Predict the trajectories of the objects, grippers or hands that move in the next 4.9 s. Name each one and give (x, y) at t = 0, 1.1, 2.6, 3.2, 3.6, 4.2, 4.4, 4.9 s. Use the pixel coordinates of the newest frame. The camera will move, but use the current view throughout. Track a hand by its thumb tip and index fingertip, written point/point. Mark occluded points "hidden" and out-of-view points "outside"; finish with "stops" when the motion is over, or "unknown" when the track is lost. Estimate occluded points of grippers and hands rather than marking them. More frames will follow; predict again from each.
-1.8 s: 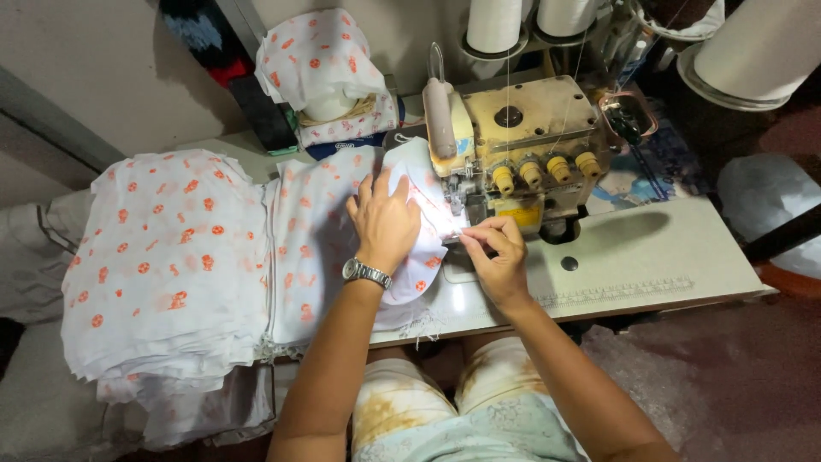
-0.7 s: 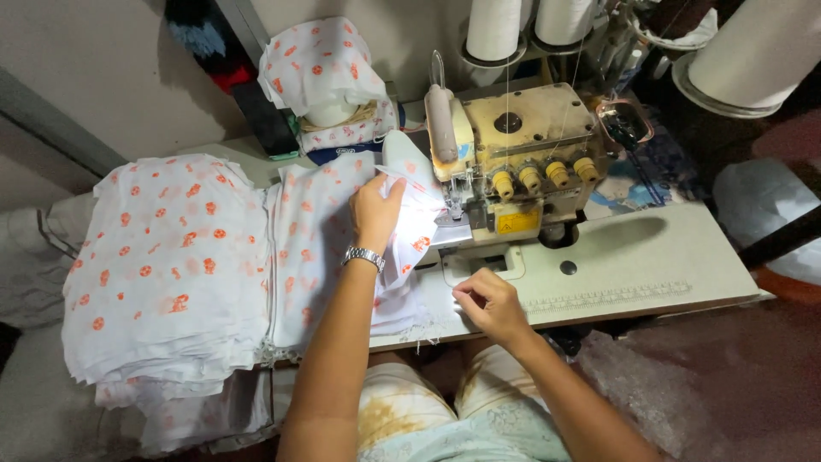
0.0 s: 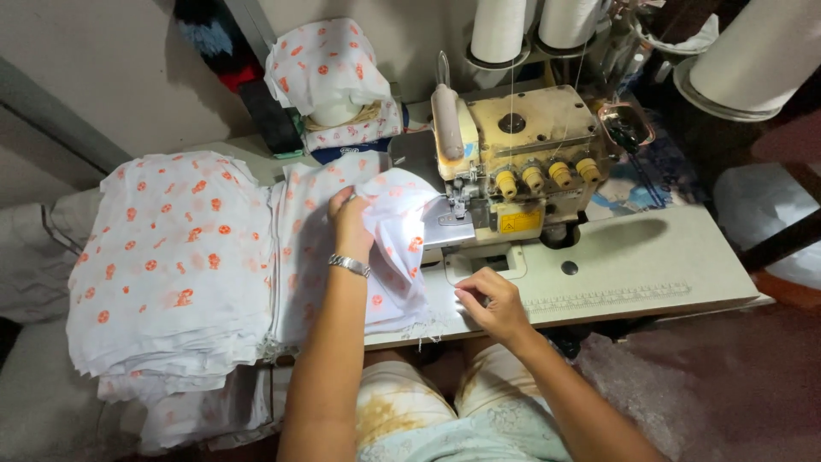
white fabric piece with orange print: (398, 231) (449, 286) (407, 352) (414, 290) (430, 301) (437, 301) stops
left hand: (373, 199)/(351, 187) (437, 312)/(421, 321) (334, 332)/(369, 304) (334, 232)/(332, 213) (463, 242)/(462, 211) (456, 239)/(453, 211) (461, 239)/(463, 225) (461, 239)/(460, 228)
right hand: (457, 290)/(453, 289) (492, 236)/(493, 254) (452, 344)/(458, 346) (473, 234)/(464, 230) (458, 235)/(459, 236) (460, 234)/(469, 232) stops

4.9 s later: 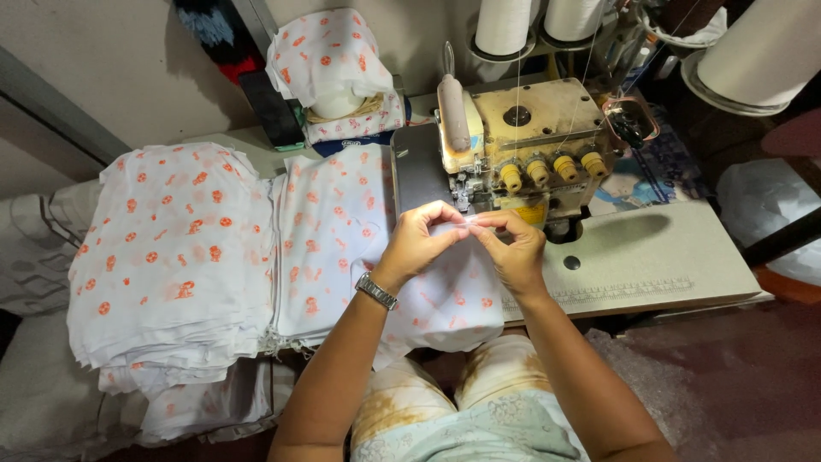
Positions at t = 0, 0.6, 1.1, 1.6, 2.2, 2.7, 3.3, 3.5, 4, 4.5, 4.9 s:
white fabric piece with orange print: (443, 295) (444, 292) (445, 293) (434, 287) (439, 289) (446, 286) (422, 272) (422, 270) (451, 273) (425, 280) (421, 287)
left hand: (467, 233)/(466, 222) (463, 225)/(457, 222) (465, 221)/(471, 214) (448, 206)/(449, 202) (453, 210)/(454, 209) (462, 227)/(459, 218) (483, 238)/(483, 214) (480, 234)/(482, 209) (444, 233)/(445, 209) (327, 277)/(318, 276) (346, 314)/(329, 302)
right hand: (467, 227)/(474, 224) (471, 223)/(481, 224) (479, 228)/(491, 221) (475, 276)/(483, 270) (475, 296)/(481, 288) (475, 298)/(481, 292) (484, 293)/(492, 287) (485, 286)/(492, 281) (477, 299)/(485, 283) (473, 335)/(464, 330) (464, 362)/(451, 356)

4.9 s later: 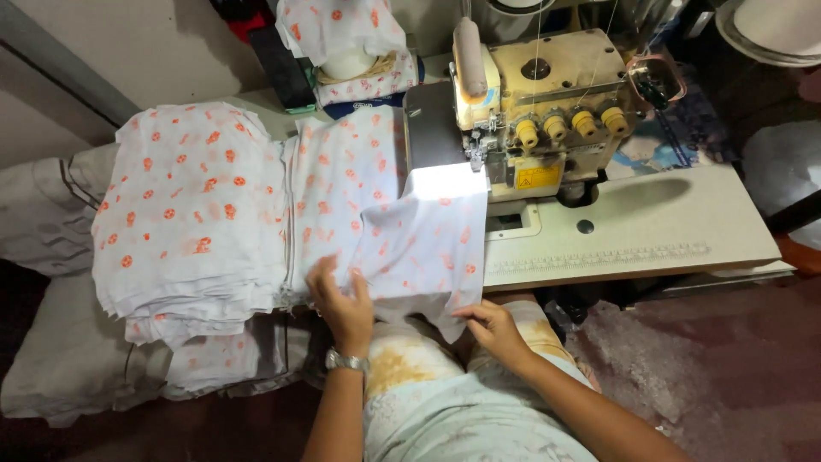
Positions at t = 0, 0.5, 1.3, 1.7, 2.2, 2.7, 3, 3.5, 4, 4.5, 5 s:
white fabric piece with orange print: (426, 246) (423, 249) (423, 249) (422, 248) (420, 251) (420, 254) (424, 255) (422, 233) (423, 225) (415, 223) (414, 219)
left hand: (352, 270)/(335, 258) (448, 338)/(452, 331) (464, 345)/(449, 323) (470, 345)/(450, 333) (427, 331)/(415, 331) (392, 314)/(386, 315) (389, 304)/(384, 301) (405, 289)/(398, 258) (393, 250)/(401, 250) (397, 252)/(405, 254) (395, 268)/(406, 259)
right hand: (466, 321)/(454, 315) (464, 329)/(453, 320) (473, 302)/(467, 308) (462, 306)/(464, 311) (473, 304)/(480, 308) (456, 323)/(458, 323) (459, 340)/(458, 329) (432, 272)/(428, 252) (419, 268)/(415, 260) (423, 239)/(413, 244) (402, 252)/(401, 247)

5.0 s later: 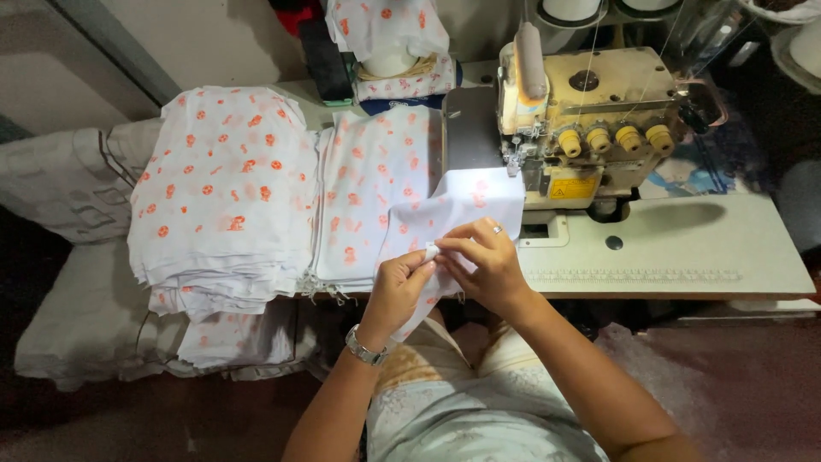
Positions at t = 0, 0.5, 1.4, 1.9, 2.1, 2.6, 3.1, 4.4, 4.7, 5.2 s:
white fabric piece with orange print: (452, 221) (451, 225) (451, 227) (450, 225) (449, 226) (449, 225) (450, 246) (463, 257) stops
left hand: (426, 267)/(437, 260) (422, 264)/(439, 249) (433, 247)/(426, 232) (434, 246)/(435, 239) (432, 246)/(435, 240) (438, 247)/(439, 241) (462, 343)/(475, 331) (518, 375)/(509, 382) (518, 378)/(507, 385) (516, 385)/(499, 389)
right hand: (439, 252)/(440, 246) (457, 244)/(455, 237) (448, 264)/(451, 267) (442, 248)/(441, 249) (443, 246)/(445, 245) (444, 245)/(447, 245) (519, 228)/(541, 209) (512, 217)/(507, 225) (510, 217)/(511, 231) (512, 265)/(511, 269)

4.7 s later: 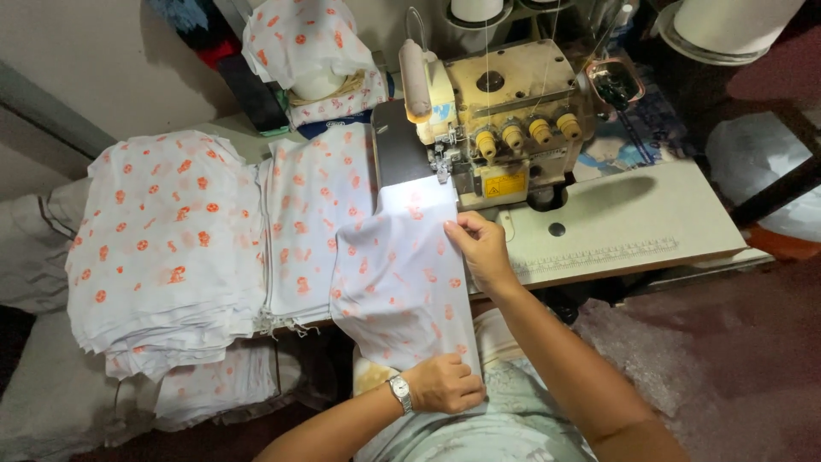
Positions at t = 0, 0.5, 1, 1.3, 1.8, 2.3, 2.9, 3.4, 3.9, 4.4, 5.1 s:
white fabric piece with orange print: (410, 272) (406, 273) (407, 273) (408, 273) (408, 272) (404, 262) (412, 244) (412, 241) (416, 238) stops
left hand: (482, 382)/(473, 392) (480, 390)/(466, 397) (476, 389)/(465, 397) (478, 388)/(464, 397) (477, 392)/(468, 398) (389, 346)/(391, 342) (395, 215)/(392, 218) (411, 206)/(409, 202) (413, 204)/(412, 198) stops
right hand: (447, 225)/(450, 238) (456, 272)/(456, 276) (466, 298)/(468, 296) (471, 297)/(470, 295) (472, 295)/(483, 292) (469, 299)/(464, 293) (457, 302)/(457, 298) (462, 302)/(466, 303) (468, 301)/(468, 301) (469, 304)/(468, 305) (465, 299)/(465, 301)

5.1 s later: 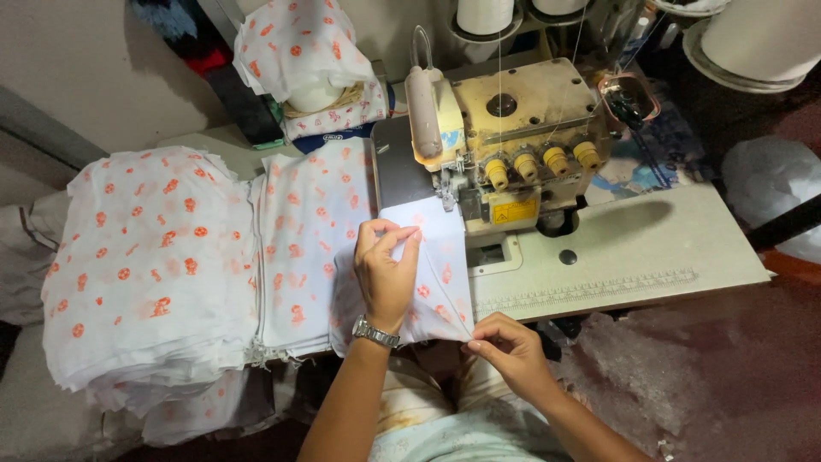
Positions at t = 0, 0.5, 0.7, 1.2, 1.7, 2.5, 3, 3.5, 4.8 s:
white fabric piece with orange print: (421, 272) (420, 257) (420, 252) (424, 234) (419, 221) (411, 203) (405, 193) (401, 185) (377, 251)
left hand: (414, 233)/(414, 230) (411, 218)/(406, 221) (413, 209)/(407, 215) (415, 218)/(408, 199) (409, 219)/(405, 200) (403, 201)/(392, 181) (395, 192)/(382, 176) (391, 183)/(377, 173) (342, 222)/(354, 227)
right hand: (469, 344)/(470, 345) (464, 324)/(463, 324) (461, 316)/(459, 316) (457, 294)/(460, 291) (458, 269)/(460, 266) (455, 236)/(454, 230) (455, 233)/(452, 216) (455, 286)/(452, 281) (431, 280)/(431, 246)

